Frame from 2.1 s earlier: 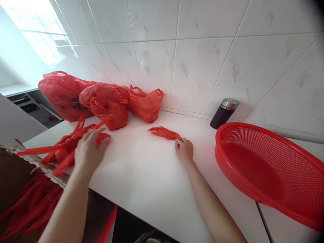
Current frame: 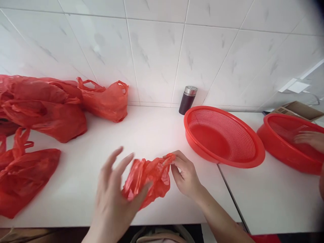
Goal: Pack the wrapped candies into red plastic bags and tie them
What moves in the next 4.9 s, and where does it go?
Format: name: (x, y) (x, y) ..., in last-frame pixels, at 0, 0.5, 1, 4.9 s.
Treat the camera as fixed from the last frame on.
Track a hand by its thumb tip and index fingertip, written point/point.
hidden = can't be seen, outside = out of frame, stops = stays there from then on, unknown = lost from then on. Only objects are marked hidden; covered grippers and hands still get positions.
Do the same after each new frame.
red plastic colander basket: (294, 142) (294, 142) (294, 142) (322, 117)
left hand: (143, 184)/(132, 161) (140, 168)/(137, 171) (122, 168)/(121, 157) unknown
right hand: (175, 165)/(163, 167) (182, 186)/(172, 189) (182, 184)/(176, 177) (282, 130)/(284, 124)

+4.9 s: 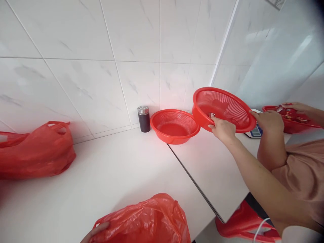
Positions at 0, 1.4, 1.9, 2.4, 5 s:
small red plastic bag: hidden hidden hidden (135, 216) (129, 213)
red plastic colander basket: (223, 111) (177, 145) (182, 150) stops
handful of wrapped candies: hidden (175, 154) (170, 153) (144, 170) (140, 199)
handful of wrapped candies: hidden (185, 163) (185, 163) (185, 163) (162, 152)
right hand: (210, 125)/(210, 121) (164, 166)/(159, 154) (171, 162)/(165, 156) (144, 180)/(132, 162) (163, 154)/(160, 146)

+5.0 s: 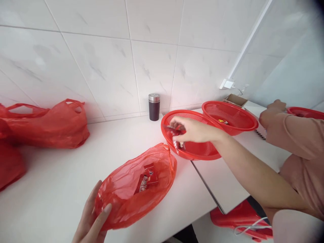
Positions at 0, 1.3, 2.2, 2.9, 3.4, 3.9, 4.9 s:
small red plastic bag: (137, 188) (99, 194) (91, 202) (101, 193) (100, 190) (111, 188) (113, 182)
left hand: (108, 198)/(101, 182) outside/(3, 159) (17, 174)/(17, 156) (39, 166)/(40, 143) (109, 143)/(98, 160) (109, 166)/(114, 169) (92, 173)/(101, 171)
right hand: (174, 140)/(171, 132) (165, 116)/(159, 115) unknown

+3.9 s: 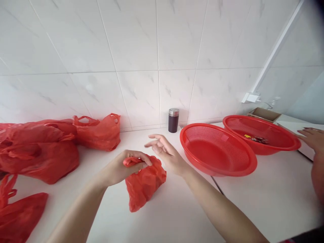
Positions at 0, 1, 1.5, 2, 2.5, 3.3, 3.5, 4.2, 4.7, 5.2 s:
small red plastic bag: (145, 181) (144, 173) (141, 182) (144, 177) (146, 180) (145, 180) (142, 180) (149, 176) (65, 201) (4, 213)
left hand: (143, 164)/(147, 167) (130, 168)/(134, 169) (126, 172)/(132, 175) (131, 175)/(132, 174) (134, 169)/(138, 169) (141, 169)/(141, 172) (125, 171)/(130, 182) (144, 170)/(144, 166) (86, 175)/(78, 179) (28, 185)/(17, 187)
right hand: (153, 151)/(148, 143) (164, 141)/(164, 140) (144, 171)/(145, 162) (156, 169)/(151, 164) (147, 172)/(150, 170) (152, 167)/(157, 171) (159, 159)/(166, 163) (163, 151)/(169, 155) (165, 154)/(167, 154) (163, 155)/(165, 156)

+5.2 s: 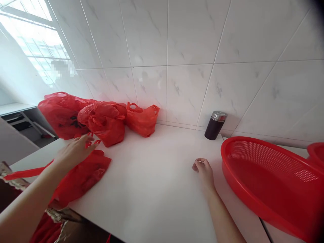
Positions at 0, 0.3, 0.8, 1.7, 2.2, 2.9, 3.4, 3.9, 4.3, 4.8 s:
red bag stuffed with bags: (143, 120) (144, 119) (150, 127) (161, 142) (160, 139) (168, 130) (171, 133) (172, 130) (167, 122) (166, 125)
large bulging knotted red bag: (104, 122) (104, 122) (104, 122) (114, 121) (135, 117) stops
small red plastic bag: hidden hidden hidden hidden hidden hidden hidden (191, 118) (188, 124) (190, 192)
left hand: (99, 142)/(94, 140) (139, 123)/(137, 115) unknown
right hand: (195, 160)/(197, 161) (194, 160)/(196, 161) (194, 158)/(194, 160) (170, 153)/(164, 146) (169, 148)/(165, 140) (182, 130)/(178, 125) (177, 125)/(174, 124) (208, 109)/(203, 109) (213, 117)/(209, 120) unknown

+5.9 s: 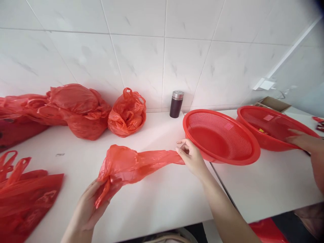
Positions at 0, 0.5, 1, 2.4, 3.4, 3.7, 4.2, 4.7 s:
small red plastic bag: (134, 166) (127, 186) (147, 181) (167, 208) (169, 181) (173, 175) (173, 177) (169, 177)
red plastic colander basket: (276, 128) (276, 128) (276, 128) (211, 134) (202, 128) stops
handful of wrapped candies: hidden hidden hidden (204, 142) (175, 162) (164, 170) (164, 177) (164, 177)
left hand: (108, 178)/(109, 175) (93, 188)/(93, 185) (132, 176)/(134, 175) (131, 203)/(133, 177) (145, 180)/(143, 165) (151, 175)/(145, 157) (150, 185)/(150, 165) (144, 187)/(144, 171)
right hand: (178, 148)/(178, 144) (161, 183)/(154, 177) (170, 186)/(157, 182) (178, 135)/(172, 128) unknown

